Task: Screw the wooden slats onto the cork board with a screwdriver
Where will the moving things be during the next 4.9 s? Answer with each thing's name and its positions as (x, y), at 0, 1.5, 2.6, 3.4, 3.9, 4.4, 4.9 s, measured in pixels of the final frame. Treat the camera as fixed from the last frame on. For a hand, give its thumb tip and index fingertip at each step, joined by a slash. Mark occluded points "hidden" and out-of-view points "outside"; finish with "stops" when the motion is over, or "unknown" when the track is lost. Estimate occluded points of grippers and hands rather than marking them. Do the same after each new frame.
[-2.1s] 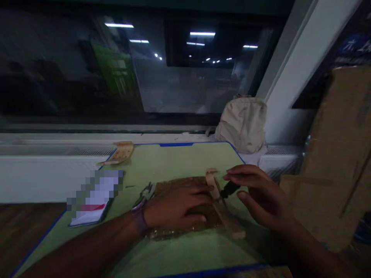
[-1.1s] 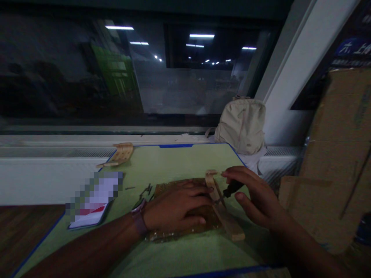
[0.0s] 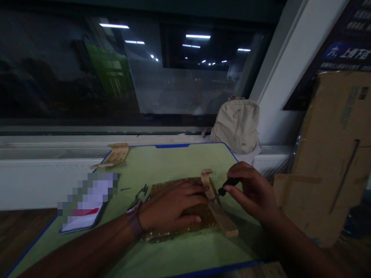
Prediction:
right hand: (225, 187)/(229, 175) (225, 186)/(231, 177) (230, 193)/(229, 181) (228, 187)/(232, 181) (226, 189)/(227, 181) (229, 190)/(231, 184) (226, 193)/(227, 180)

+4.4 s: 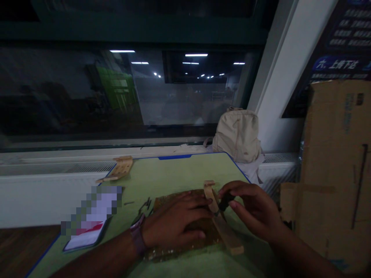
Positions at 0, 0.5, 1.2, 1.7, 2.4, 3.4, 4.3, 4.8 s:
black-handled screwdriver: (225, 202) (225, 202) (225, 197) (222, 200) (226, 202) (227, 198) (223, 200) (225, 195)
right hand: (231, 203)/(232, 196) (229, 206)/(228, 193) (230, 195)/(229, 185) (230, 196)/(225, 188) (227, 202)/(231, 190) (235, 195)/(234, 189) (231, 201)/(225, 192) (230, 194)/(227, 184)

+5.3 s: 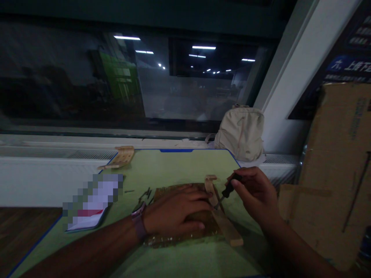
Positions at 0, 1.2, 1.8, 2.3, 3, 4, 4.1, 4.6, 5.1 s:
black-handled screwdriver: (228, 189) (227, 197) (225, 198) (227, 196) (229, 189) (226, 193) (226, 193) (226, 194) (232, 197)
right hand: (231, 182)/(236, 176) (235, 196)/(232, 188) (232, 198)/(225, 190) (231, 198)/(230, 189) (231, 186)/(233, 177) (234, 193)/(230, 183) (233, 191)/(233, 181) (232, 198)/(229, 183) (231, 196)/(239, 188)

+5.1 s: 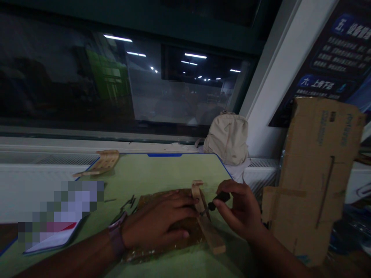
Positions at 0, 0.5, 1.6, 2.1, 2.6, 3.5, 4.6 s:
black-handled screwdriver: (216, 202) (211, 200) (210, 199) (210, 200) (208, 202) (215, 198) (216, 196)
right hand: (215, 202)/(223, 193) (217, 201)/(216, 191) (217, 198)/(215, 188) (218, 198)/(213, 191) (216, 206)/(209, 194) (214, 199)/(218, 186) (212, 193)/(217, 183)

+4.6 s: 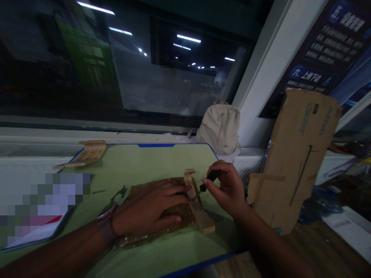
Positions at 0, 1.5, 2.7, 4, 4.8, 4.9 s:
black-handled screwdriver: (207, 182) (202, 189) (201, 186) (217, 175) stops
curved wooden slat: (92, 154) (92, 154) (92, 154) hidden (167, 195) (168, 198)
right hand: (203, 180)/(209, 170) (199, 194)/(197, 175) (196, 190)/(195, 174) (212, 176)/(222, 158) stops

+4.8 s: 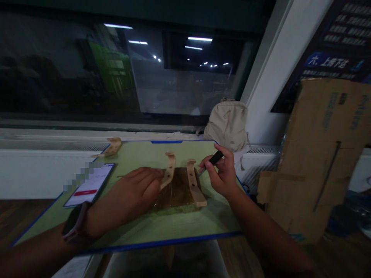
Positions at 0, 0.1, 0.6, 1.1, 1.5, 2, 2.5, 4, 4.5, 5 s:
black-handled screwdriver: (212, 161) (212, 162) (212, 161) (211, 161) (211, 161) (209, 162) (198, 163) (204, 161) stops
curved wooden slat: (168, 175) (170, 177) (173, 181) (172, 182) (176, 183) stops
left hand: (156, 185)/(162, 184) (159, 188)/(164, 188) (167, 198)/(173, 198) (163, 190)/(176, 184) (167, 189)/(181, 185) (177, 191)/(190, 187) (174, 193)/(182, 187) unknown
right hand: (206, 163)/(214, 147) (207, 163)/(214, 147) (206, 164)/(213, 147) (206, 165)/(212, 147) (205, 165)/(211, 148) (203, 167)/(210, 149) (199, 167)/(203, 154) (207, 164)/(212, 152) stops

